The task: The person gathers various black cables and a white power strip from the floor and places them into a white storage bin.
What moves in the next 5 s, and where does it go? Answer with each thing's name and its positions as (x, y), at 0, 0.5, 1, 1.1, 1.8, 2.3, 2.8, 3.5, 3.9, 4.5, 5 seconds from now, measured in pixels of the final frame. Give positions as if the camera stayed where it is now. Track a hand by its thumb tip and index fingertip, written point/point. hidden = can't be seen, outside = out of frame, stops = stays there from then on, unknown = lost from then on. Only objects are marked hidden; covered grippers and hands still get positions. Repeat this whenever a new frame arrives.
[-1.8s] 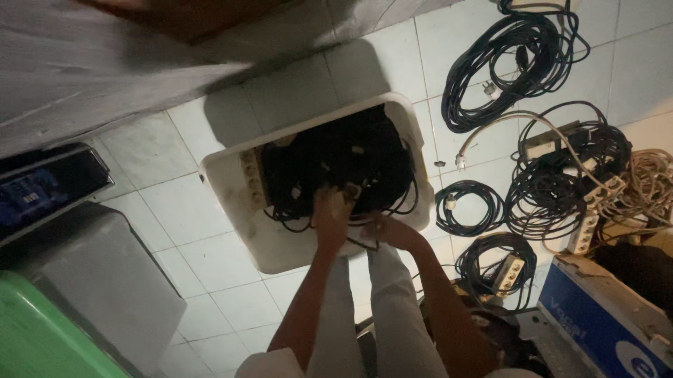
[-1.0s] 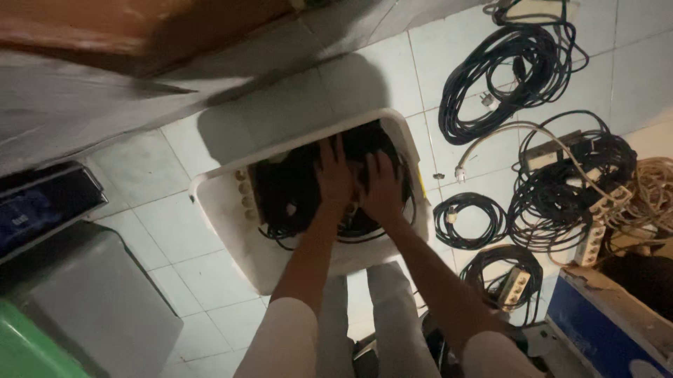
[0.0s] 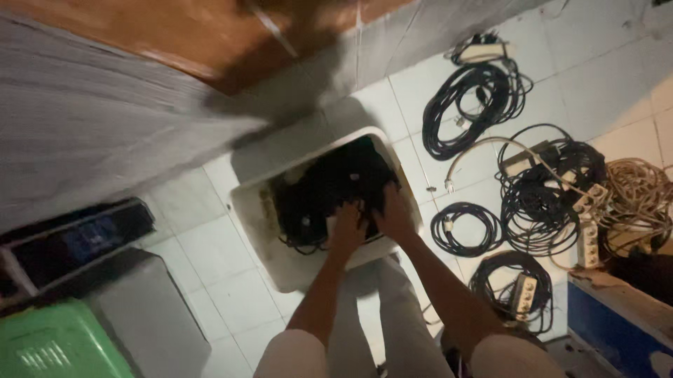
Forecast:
coiled black extension cord with cream power strip: (466, 229) (466, 229) (466, 229) (466, 229) (466, 229) (466, 229) (466, 229) (466, 229) (466, 229) (469, 253) (478, 262)
left hand: (366, 219)/(358, 199) (392, 249)/(391, 219) (510, 355)/(531, 315) outside/(601, 369) outside outside outside (516, 294)/(532, 284) (490, 271)/(498, 264) (482, 284)/(490, 277) (489, 290)/(496, 287)
right hand: (375, 212)/(390, 184) (411, 254)/(442, 225) (513, 353)/(581, 350) outside outside outside outside (525, 309)/(545, 307) (497, 279)/(512, 273) (480, 272)/(482, 270) (491, 294)/(497, 292)

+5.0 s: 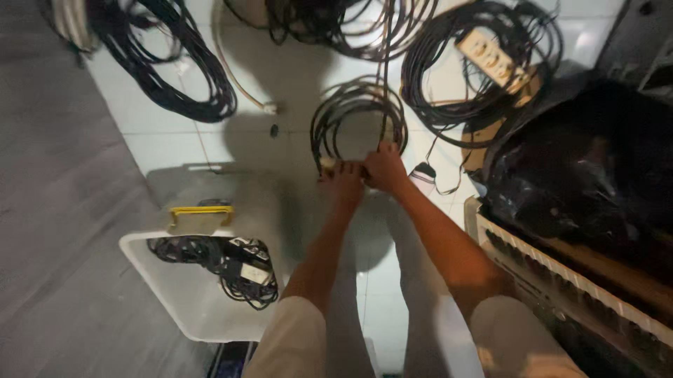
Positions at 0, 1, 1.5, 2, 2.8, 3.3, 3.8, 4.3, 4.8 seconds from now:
coiled black extension cord with cream power strip: (359, 131) (393, 204) (429, 199) (411, 175) (417, 208) (418, 219) (405, 186) (386, 169) (395, 203)
left hand: (357, 178)/(357, 165) outside outside unknown
right hand: (367, 175)/(369, 164) outside outside outside unknown

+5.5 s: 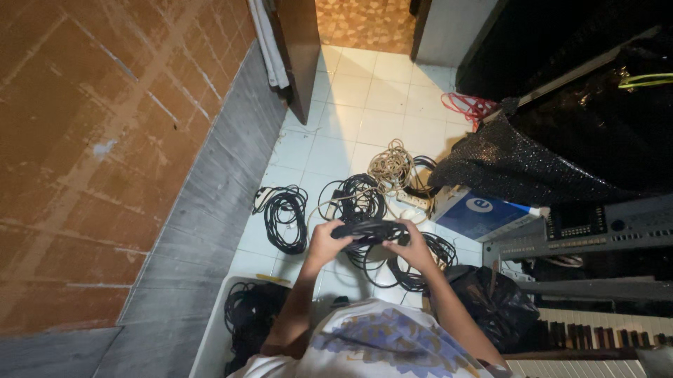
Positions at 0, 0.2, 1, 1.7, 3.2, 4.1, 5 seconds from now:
coiled black extension cord with cream power strip: (370, 233) (370, 230) (366, 222) (373, 228) (360, 215) (352, 213) (357, 209)
left hand: (351, 238)/(346, 228) (349, 235)/(344, 229) (342, 227)/(341, 223) (353, 238)/(353, 233) (328, 221)/(338, 226) (321, 226)/(332, 238) (348, 257)/(366, 275)
right hand: (384, 245)/(394, 224) (388, 245)/(395, 226) (389, 248)/(408, 208) (380, 252)/(385, 233) (385, 236)/(385, 234) (374, 243)/(367, 237) (380, 236)/(376, 232)

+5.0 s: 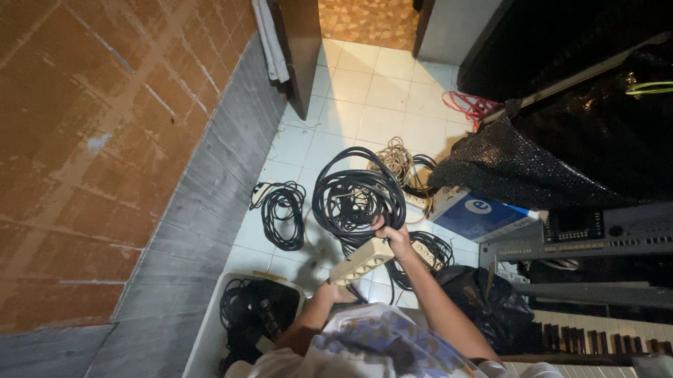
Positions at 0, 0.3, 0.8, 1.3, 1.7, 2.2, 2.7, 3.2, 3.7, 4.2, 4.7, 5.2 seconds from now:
coiled black extension cord with cream power strip: (359, 205) (356, 198) (358, 205) (357, 219) (360, 228) (357, 223) (348, 225) (365, 212) (348, 227) (340, 233) (331, 247) (356, 218)
left hand: (347, 252)/(364, 270) (355, 257)/(367, 280) (364, 254)/(380, 265) (357, 241)/(364, 237) (359, 247)/(368, 247) (360, 237)/(365, 245) (361, 236)/(368, 244) (314, 218)/(329, 210) (348, 241)/(361, 264) (356, 241)/(369, 257) (323, 234)/(348, 233) (334, 234)/(349, 224)
right hand: (381, 233)/(377, 228) (379, 231)/(375, 226) (384, 238)/(378, 233) (384, 229)/(379, 228) (382, 238)/(381, 233) (375, 238)/(372, 223) (368, 234)/(366, 233) (382, 223)/(382, 227) (372, 247)/(371, 241) (360, 252)/(361, 246) (362, 266)/(362, 260) (388, 240)/(379, 237)

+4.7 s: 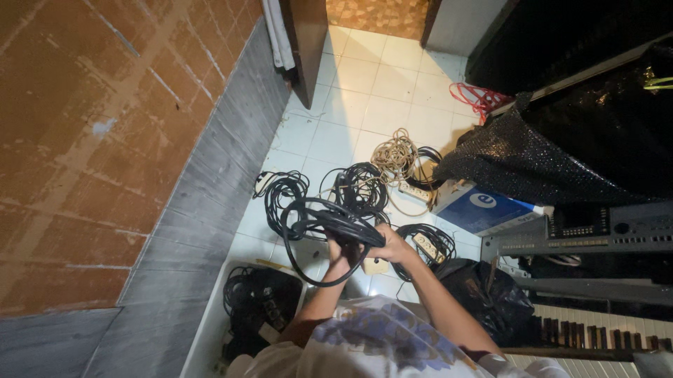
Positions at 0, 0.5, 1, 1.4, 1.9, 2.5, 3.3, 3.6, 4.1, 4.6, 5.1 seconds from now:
coiled black extension cord with cream power strip: (333, 236) (358, 207) (354, 210) (351, 211) (356, 184) (361, 197) (365, 207) stops
left hand: (325, 224)/(351, 222) (337, 224)/(351, 213) (340, 227)/(355, 223) (324, 224)/(326, 223) (323, 217)/(329, 211) (312, 225)/(333, 213) (300, 218)/(328, 204) (299, 223)/(325, 206) (281, 243)/(315, 216) (273, 240)/(305, 214) (315, 210)/(325, 215)
right hand: (365, 255)/(365, 249) (391, 229)/(381, 226) (385, 238)/(381, 234) (372, 244)/(368, 238) (373, 207)/(371, 210) (386, 214)/(391, 231) (386, 212)/(388, 223) (384, 213)/(386, 226) (385, 214)/(387, 226) (384, 213)/(384, 225) (389, 213)/(390, 226)

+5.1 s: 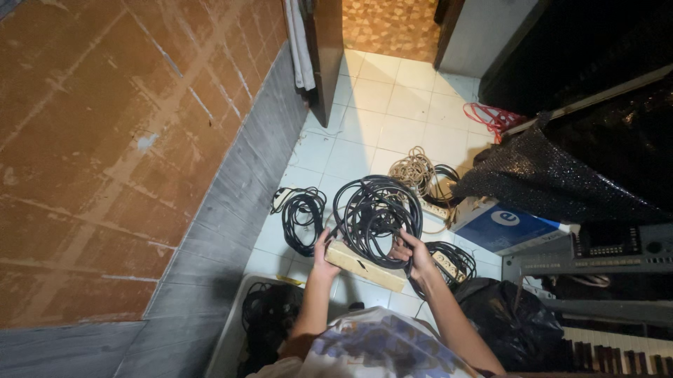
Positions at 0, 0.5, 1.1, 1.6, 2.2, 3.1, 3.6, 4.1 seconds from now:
coiled black extension cord with cream power strip: (376, 226) (379, 224) (381, 220) (379, 220) (368, 222) (363, 246) (364, 254) (393, 299)
left hand: (328, 225)/(338, 231) (324, 233)/(297, 248) (325, 222)/(334, 210) (323, 235)/(354, 237) (334, 238)/(340, 229) (324, 240)/(334, 246) (331, 252)/(343, 253) (340, 306)/(370, 293)
right hand: (403, 229)/(404, 243) (405, 226)/(405, 241) (409, 222)/(410, 238) (404, 219)/(405, 233) (390, 226)/(389, 239) (381, 247)/(369, 246) (385, 250)/(372, 247) (419, 284)/(412, 288)

